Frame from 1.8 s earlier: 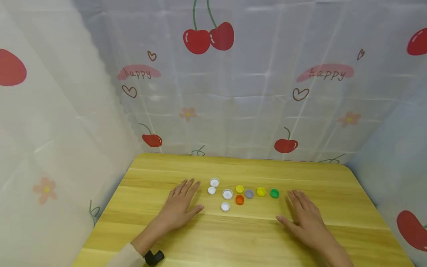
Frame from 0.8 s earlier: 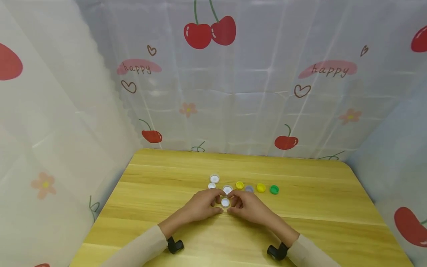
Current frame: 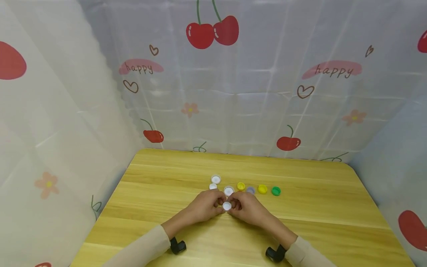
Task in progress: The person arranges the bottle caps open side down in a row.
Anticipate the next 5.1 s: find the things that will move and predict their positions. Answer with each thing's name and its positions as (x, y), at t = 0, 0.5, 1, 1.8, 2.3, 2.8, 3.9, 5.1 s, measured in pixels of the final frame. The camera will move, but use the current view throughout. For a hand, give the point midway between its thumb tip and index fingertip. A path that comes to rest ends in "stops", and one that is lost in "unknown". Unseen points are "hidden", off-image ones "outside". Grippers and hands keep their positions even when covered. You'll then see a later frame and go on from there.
white bottle cap with purple logo: (227, 205) (228, 201) (233, 196) (234, 200) (232, 197) (233, 201) (232, 201) (219, 211)
left hand: (227, 208) (229, 202) (233, 198) (231, 200) (230, 198) (230, 201) (231, 202) (219, 211)
right hand: (229, 208) (231, 203) (237, 199) (236, 201) (239, 197) (237, 204) (236, 201) (220, 214)

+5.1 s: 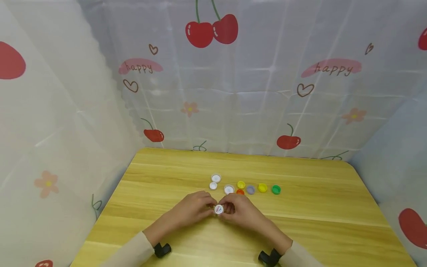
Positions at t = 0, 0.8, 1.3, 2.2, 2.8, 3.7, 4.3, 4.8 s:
white bottle cap with green print: (213, 185) (213, 185) (213, 185) (214, 187) (224, 191) (228, 199) (226, 191) (228, 195)
left hand: (219, 210) (213, 212) (210, 188) (215, 188) (223, 193) (226, 201) (224, 193) (226, 198)
right hand: (220, 213) (215, 215) (218, 191) (216, 189) (226, 193) (231, 200) stops

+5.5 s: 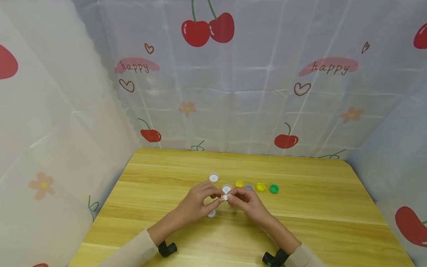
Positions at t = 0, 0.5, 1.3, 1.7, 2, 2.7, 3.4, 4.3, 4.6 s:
white bottle cap with green print: (225, 197) (223, 197) (223, 212) stops
left hand: (225, 199) (224, 199) (223, 213) (223, 216) (223, 215) (224, 191) (227, 191) (231, 195) (230, 195)
right hand: (230, 198) (226, 200) (224, 214) (225, 217) (225, 217) (229, 191) (229, 193) (233, 194) (233, 194)

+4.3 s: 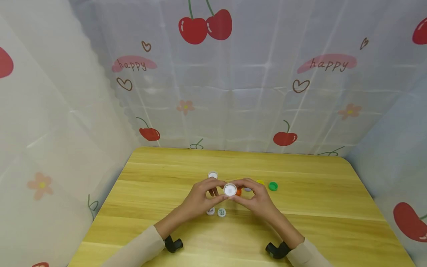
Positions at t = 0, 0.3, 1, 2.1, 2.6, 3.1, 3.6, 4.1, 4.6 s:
large plain white bottle cap: (230, 190) (230, 191) (229, 193) (229, 191) (231, 190) (230, 191) (230, 196) (234, 210) (235, 212)
left hand: (230, 192) (229, 193) (225, 194) (225, 194) (229, 192) (229, 193) (230, 198) (235, 213) (235, 214)
right hand: (232, 192) (232, 192) (232, 194) (233, 193) (236, 191) (234, 194) (234, 200) (238, 213) (238, 215)

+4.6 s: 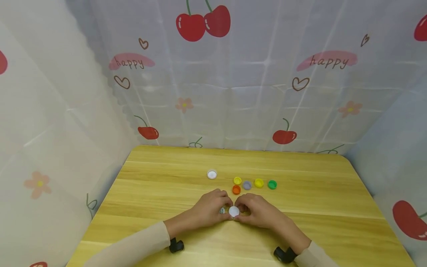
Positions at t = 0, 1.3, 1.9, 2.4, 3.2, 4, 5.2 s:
orange bottle cap: (236, 190) (236, 191) (236, 189) (236, 195) stops
left hand: (234, 213) (237, 191) (237, 189) (235, 196) stops
right hand: (237, 214) (239, 193) (239, 191) (240, 197) stops

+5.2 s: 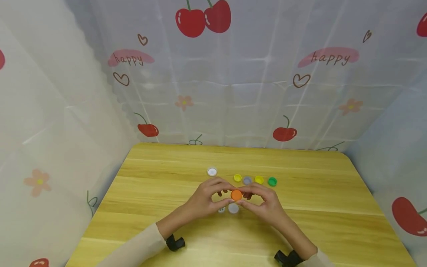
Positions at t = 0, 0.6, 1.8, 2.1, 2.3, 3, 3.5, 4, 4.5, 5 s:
orange bottle cap: (237, 195) (245, 205) (246, 208) stops
lavender bottle cap: (248, 180) (248, 180) (248, 180) (248, 180) (248, 180) (247, 181) (243, 185) (240, 188) (240, 192) (239, 193)
left hand: (237, 197) (245, 205) (246, 201) (248, 184) (248, 181) (249, 180) (244, 187) (239, 190) (236, 193) (236, 194)
right hand: (240, 198) (247, 207) (252, 196) (252, 184) (250, 183) (250, 182) (248, 187) (244, 190) stops

